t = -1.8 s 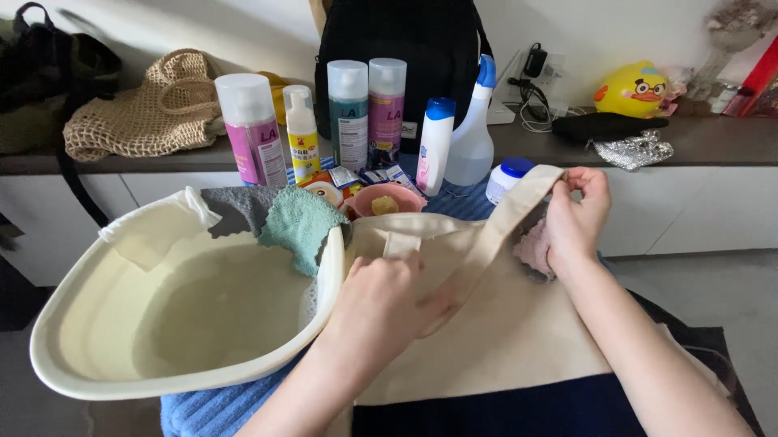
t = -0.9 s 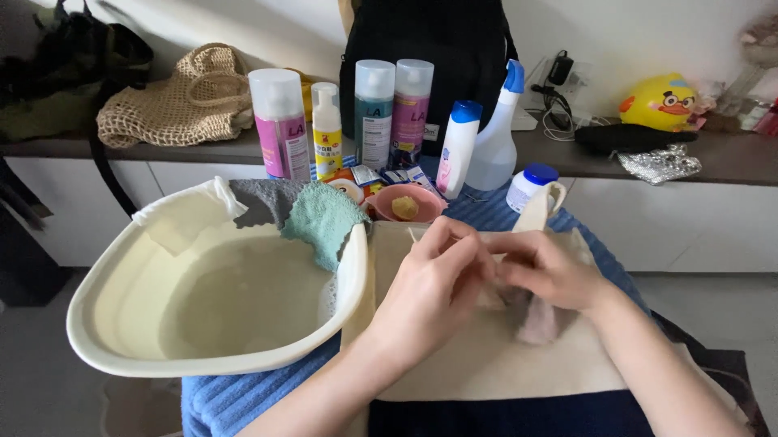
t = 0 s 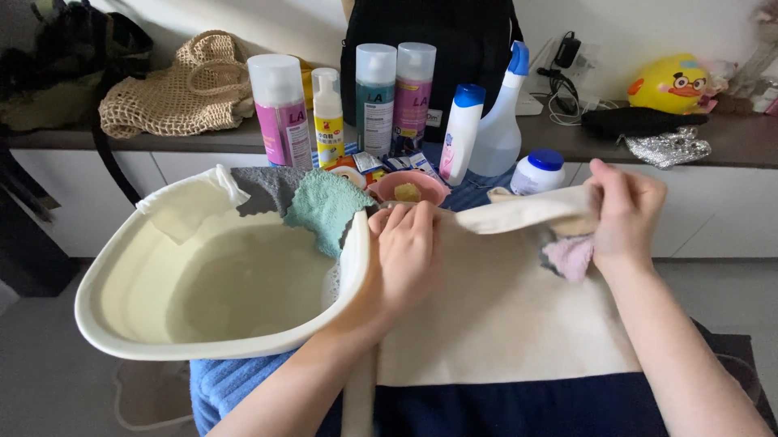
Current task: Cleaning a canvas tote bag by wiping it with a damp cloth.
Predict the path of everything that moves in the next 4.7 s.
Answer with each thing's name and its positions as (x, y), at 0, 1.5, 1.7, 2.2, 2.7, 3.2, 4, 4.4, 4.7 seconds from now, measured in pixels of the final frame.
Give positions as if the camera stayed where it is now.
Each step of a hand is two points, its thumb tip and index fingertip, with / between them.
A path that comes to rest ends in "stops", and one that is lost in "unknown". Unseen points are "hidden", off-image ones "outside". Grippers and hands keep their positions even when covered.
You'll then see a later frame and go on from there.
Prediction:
cream and navy canvas tote bag: (504, 319) (504, 319) (504, 320) (502, 318) (498, 314) (485, 313) (498, 317) (503, 322) (505, 322)
pink and gray cleaning cloth: (568, 254) (449, 236) (440, 248) (449, 211) (474, 233) (483, 240) (496, 246) (561, 197) (511, 227)
left hand: (432, 223)/(433, 228) (441, 225)/(435, 227) (429, 228)/(428, 214) (435, 217)/(444, 225) (451, 232)/(458, 246) (450, 228)/(458, 247) (464, 229)/(468, 252) (467, 237)/(468, 244) (458, 232)/(460, 244)
right hand: (592, 166)/(594, 206) (467, 247)/(440, 219) (439, 268)/(431, 237) (448, 242)/(449, 204) (465, 247)/(468, 214) (470, 256)/(477, 219) (471, 251)/(480, 229) (528, 189)/(550, 176) (527, 217)/(519, 186)

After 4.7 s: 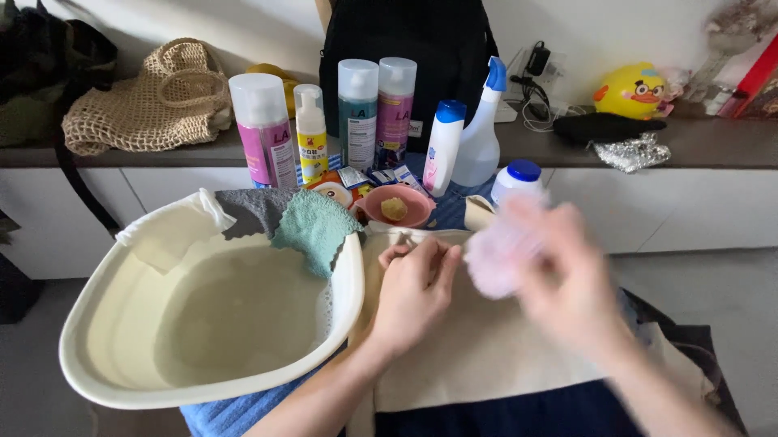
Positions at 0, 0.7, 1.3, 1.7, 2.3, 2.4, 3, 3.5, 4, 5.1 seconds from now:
pink and gray cleaning cloth: (502, 252) (469, 221) (453, 237) (468, 230) (541, 203) (561, 184) (450, 248) (460, 203) (550, 171) (461, 246)
left hand: (450, 254)/(452, 265) (444, 255)/(457, 238) (446, 257)/(454, 260) (454, 258)/(462, 248) (477, 271)/(457, 275) (474, 271)/(460, 265) (445, 241)/(462, 232) (468, 256)/(474, 228) (461, 249)/(470, 228) (454, 270)/(459, 280)
right hand: (516, 243)/(508, 214) (483, 217)/(482, 194) (469, 239)/(467, 233) (480, 228)/(480, 238) (555, 196)/(564, 168) (571, 184)/(579, 157) (477, 265)/(451, 251) (485, 215)/(464, 177) (577, 179)/(572, 165) (475, 239)/(470, 227)

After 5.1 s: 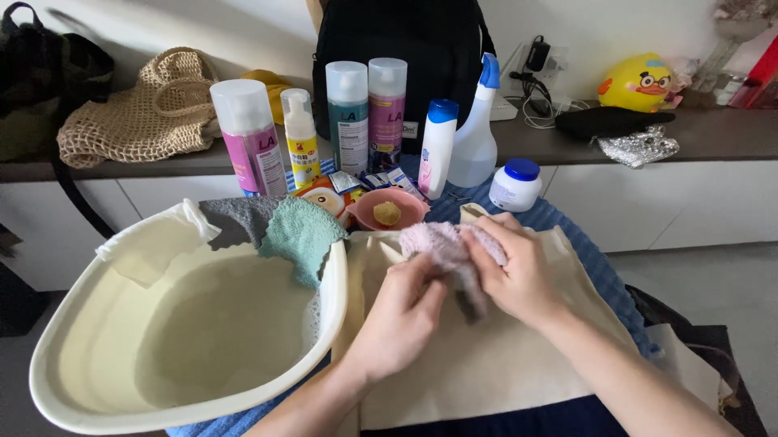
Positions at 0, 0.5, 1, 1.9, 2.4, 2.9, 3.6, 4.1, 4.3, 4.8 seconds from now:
pink and gray cleaning cloth: (450, 252) (509, 202) (441, 250) (486, 262) (505, 241) (532, 221) (455, 241) (486, 247) (527, 231) (447, 260)
left hand: (440, 280)/(445, 291) (469, 284)/(469, 292) (443, 271)/(432, 284) (441, 278)/(439, 290) (459, 276)/(422, 310) (467, 297)/(461, 321) (456, 295)/(466, 288) (472, 275)/(478, 278) (476, 289)/(483, 286) (455, 298)/(469, 223)
right hand: (464, 245)/(459, 232) (522, 188)/(520, 186) (475, 233)/(480, 266) (471, 275)/(495, 270) (490, 247)/(507, 247) (548, 218)/(531, 217) (461, 250)/(444, 236) (491, 242)/(494, 208) (535, 217)/(540, 203) (464, 266)/(442, 256)

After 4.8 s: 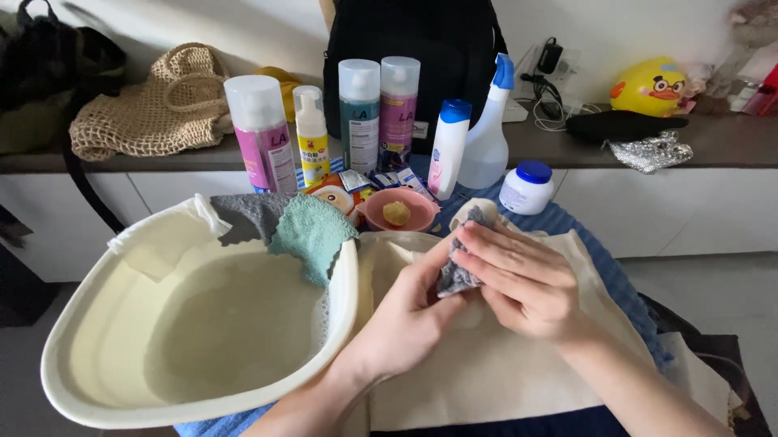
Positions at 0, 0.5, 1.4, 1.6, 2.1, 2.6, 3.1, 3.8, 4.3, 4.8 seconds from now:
pink and gray cleaning cloth: (464, 257) (503, 253) (461, 255) (471, 252) (516, 225) (534, 229) (492, 237) (481, 251) (486, 237) (550, 220)
left hand: (471, 295)/(487, 221) (484, 309)/(511, 296) (468, 287)/(475, 230) (476, 299)/(477, 282) (483, 326)/(513, 295) (484, 278)/(483, 244) (482, 275)/(472, 263) (464, 269)/(467, 231) (457, 269)/(465, 229) (461, 276)/(473, 237)
right hand: (480, 264)/(459, 253) (511, 248)/(481, 231) (469, 275)/(453, 263) (484, 266)/(472, 249) (524, 219)/(510, 202) (530, 229)/(551, 209) (497, 240)/(499, 234) (502, 260)/(506, 267) (482, 247)/(476, 220) (557, 197)/(549, 196)

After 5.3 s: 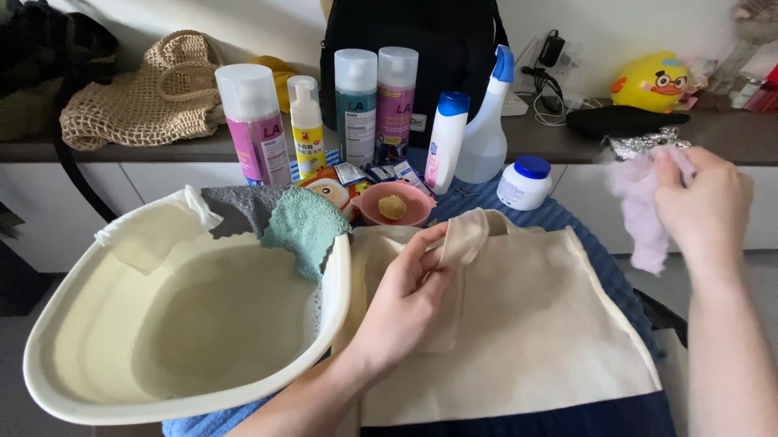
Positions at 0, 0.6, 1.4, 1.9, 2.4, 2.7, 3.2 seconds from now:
pink and gray cleaning cloth: (644, 204) (437, 252) (475, 194) (472, 285) (463, 291) (480, 281) (523, 243)
left hand: (446, 268)/(460, 228) (454, 275)/(468, 237) (491, 292)/(493, 273) (498, 331)/(503, 289) (506, 358)/(495, 339) (486, 342)/(503, 331) (503, 297)/(486, 310)
right hand: (665, 158)/(668, 174) (441, 298)/(407, 249) (497, 141)/(452, 157) (480, 290)/(446, 229) (462, 260)/(428, 283) (476, 248)/(460, 262) (547, 200)/(531, 215)

